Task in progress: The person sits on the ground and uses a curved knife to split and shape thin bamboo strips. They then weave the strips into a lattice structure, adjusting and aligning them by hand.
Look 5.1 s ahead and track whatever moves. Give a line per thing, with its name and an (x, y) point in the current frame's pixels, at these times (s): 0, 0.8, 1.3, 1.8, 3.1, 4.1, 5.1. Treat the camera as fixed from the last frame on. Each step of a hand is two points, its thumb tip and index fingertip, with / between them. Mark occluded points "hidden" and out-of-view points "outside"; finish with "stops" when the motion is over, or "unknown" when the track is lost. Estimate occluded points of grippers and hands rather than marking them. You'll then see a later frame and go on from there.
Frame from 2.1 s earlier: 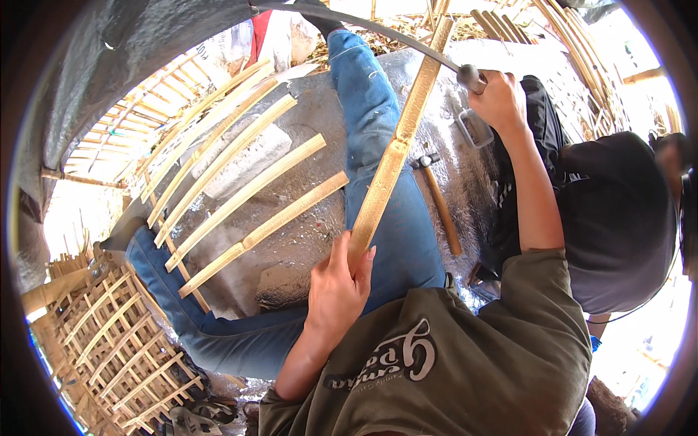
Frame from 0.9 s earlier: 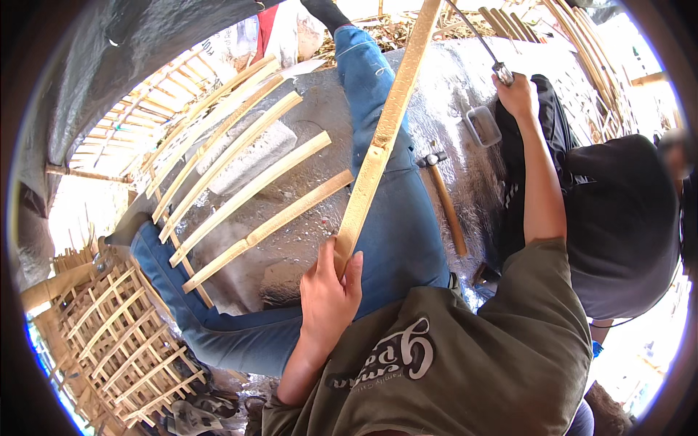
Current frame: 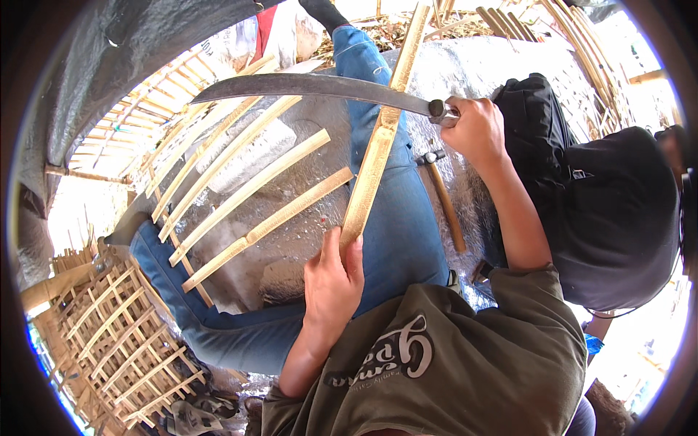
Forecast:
curved steel knife: (344, 87) (458, 39) (417, 50) (487, 36) (372, 59) (346, 102) (363, 72)
bamboo strip: (382, 136) (385, 134) (405, 139) (393, 141) (401, 148) (391, 139) (400, 148)
left hand: (358, 240)/(345, 232) (356, 230)/(343, 229) (375, 236)/(366, 238) (363, 228)/(376, 242) (373, 254)/(373, 257) (370, 249)/(367, 255) (380, 259)/(367, 249)
right hand: (450, 119)/(450, 110) (478, 93)/(490, 93) (467, 106)/(472, 102) (489, 94)/(498, 99) (464, 109)/(465, 104) (468, 141)/(462, 128) (474, 107)/(468, 94)

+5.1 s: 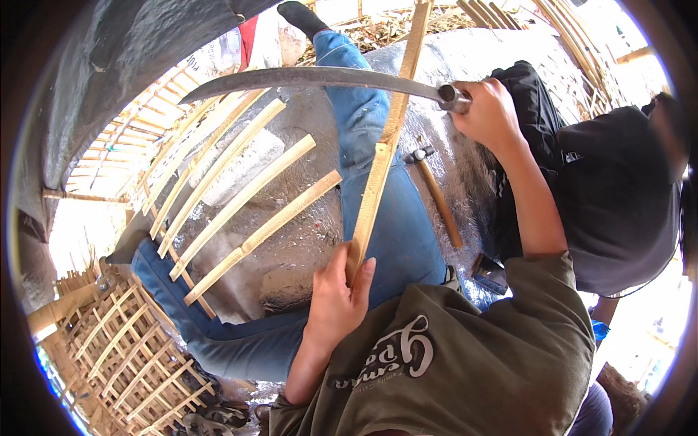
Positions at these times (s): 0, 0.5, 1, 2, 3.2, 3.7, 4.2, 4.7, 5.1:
curved steel knife: (344, 76) (357, 69) (367, 54) (451, 42) (401, 69) (541, 61) (513, 78) (494, 87) (495, 83)
bamboo strip: (385, 149) (390, 158) (389, 174) (354, 156) (356, 154) (367, 234) (362, 196) (392, 178) (375, 165)
left hand: (373, 261)/(360, 253) (375, 260)/(368, 260) (372, 277)/(367, 275) (350, 256)/(343, 254) (349, 250)/(333, 246) (302, 300)/(295, 281) (269, 152)/(281, 139) (369, 173)/(352, 176) (419, 205)/(394, 213)
right hand: (458, 101)/(451, 89) (451, 111)/(448, 102) (461, 92)/(461, 84) (467, 103)/(476, 106) (440, 133)/(451, 132) (528, 124)/(521, 129) (498, 127)/(483, 133) (483, 138)/(470, 141) (483, 144)/(471, 145)

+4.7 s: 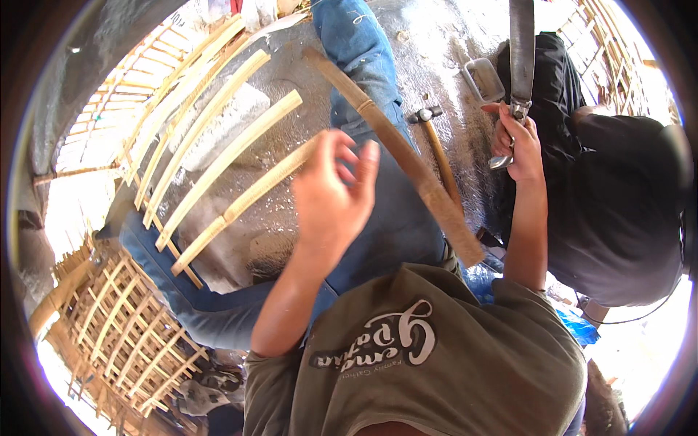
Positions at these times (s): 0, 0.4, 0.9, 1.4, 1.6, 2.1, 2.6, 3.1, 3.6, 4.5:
curved steel knife: (521, 54) (523, 50) (509, 50) (498, 53) (488, 48) (536, 20) (332, 36) (278, 73) (279, 57) outside
bamboo strip: (393, 144) (374, 125) (374, 123) (359, 137) (353, 142) (388, 91) (371, 86) (346, 74) (374, 62) (403, 96)
left hand: (364, 138)/(344, 139) (421, 177)/(392, 180) (405, 182)/(389, 176) (378, 189)/(380, 182) (372, 174)/(373, 181) (373, 154)/(379, 165) (353, 155)/(353, 159) (330, 170)/(331, 169) (349, 154)/(346, 166) (377, 176)/(375, 183)
right hand: (502, 108)/(486, 108) (501, 114)/(487, 113) (491, 119)/(479, 119) (476, 121)/(468, 114) (469, 118)/(462, 117) (467, 89)/(462, 91) (411, 106)/(425, 103) (417, 96)/(413, 81) (435, 68)/(429, 62) (483, 16)/(487, 16)

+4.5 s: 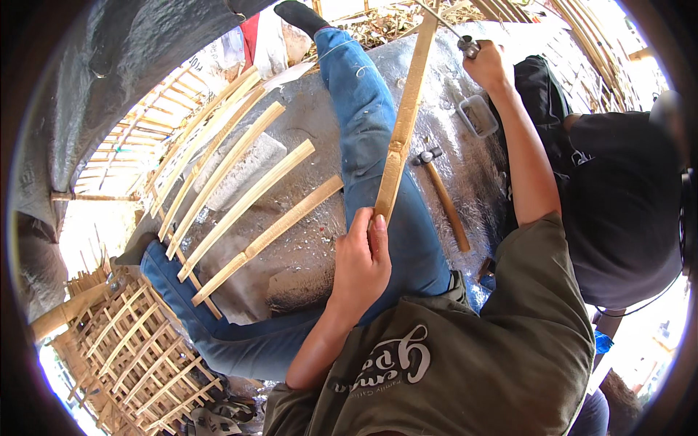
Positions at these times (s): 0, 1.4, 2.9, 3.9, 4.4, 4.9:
curved steel knife: (436, 15) (448, 21) (434, 34) (466, 11) (445, 27) (381, 75)
bamboo strip: (399, 144) (363, 172) (370, 221) (345, 210) (332, 205) (336, 199)
left hand: (381, 216)/(380, 223) (338, 251)/(356, 257) (312, 301)/(307, 290) (305, 297)/(303, 288) (309, 283)/(306, 278) (323, 275)/(333, 278)
right hand: (469, 54)/(472, 53) (454, 71)/(471, 71) (437, 78)/(433, 91) (464, 9)/(466, 18) (443, 74)/(450, 76) (418, 147)/(437, 146)

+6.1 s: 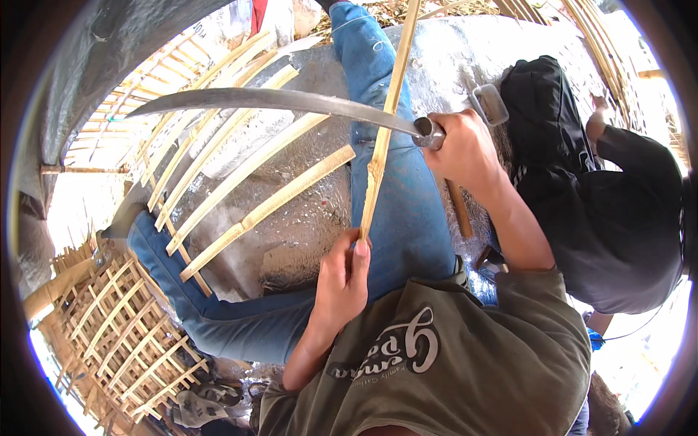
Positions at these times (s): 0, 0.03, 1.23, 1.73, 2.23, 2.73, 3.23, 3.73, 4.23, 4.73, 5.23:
curved steel knife: (305, 102) (309, 103) (328, 114) (385, 13) (375, 25) (421, 14) (469, 19) (469, 45) (376, 108) (353, 143) (362, 96)
bamboo strip: (380, 153) (379, 152) (387, 149) (388, 165) (382, 163) (386, 167) (377, 144) (397, 141) (404, 137) (408, 133) (401, 132)
left hand: (363, 241)/(368, 247) (364, 241)/(368, 247) (376, 246)/(365, 239) (371, 259)/(365, 246) (368, 262)/(361, 247) (370, 258)/(370, 251) (358, 239)/(356, 235) (379, 217)/(367, 215) (387, 210)/(380, 202) (384, 212)/(383, 202) (376, 218)/(379, 209)
right hand: (429, 140)/(431, 137) (430, 142)/(430, 138) (451, 127)/(447, 117) (470, 84)/(465, 83) (472, 81)/(472, 80) (470, 69)/(474, 72) (472, 66)/(486, 83) (491, 97)/(500, 101) (468, 156)/(467, 143) (456, 166)/(454, 155) (467, 129)/(463, 123)

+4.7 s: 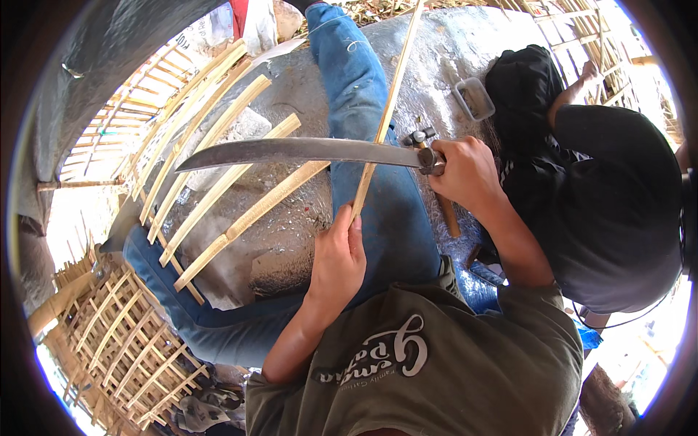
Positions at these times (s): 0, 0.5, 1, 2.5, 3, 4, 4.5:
curved steel knife: (327, 149) (333, 101) (305, 137) (336, 52) (372, 24) (373, 28) (304, 130)
bamboo strip: (381, 136) (372, 136) (363, 135) (368, 133) (372, 149) (355, 152) (356, 144)
left hand: (360, 220)/(359, 209) (350, 227)/(354, 216) (351, 229)/(350, 226) (344, 224)/(341, 215) (344, 231)/(340, 218) (335, 233)/(329, 219) (336, 229)/(333, 214)
right hand: (436, 166)/(433, 154) (445, 127)/(440, 120) (427, 136)/(423, 128) (449, 81)/(445, 73) (461, 70)/(459, 59) (448, 84)/(453, 83) (420, 148)/(417, 137)

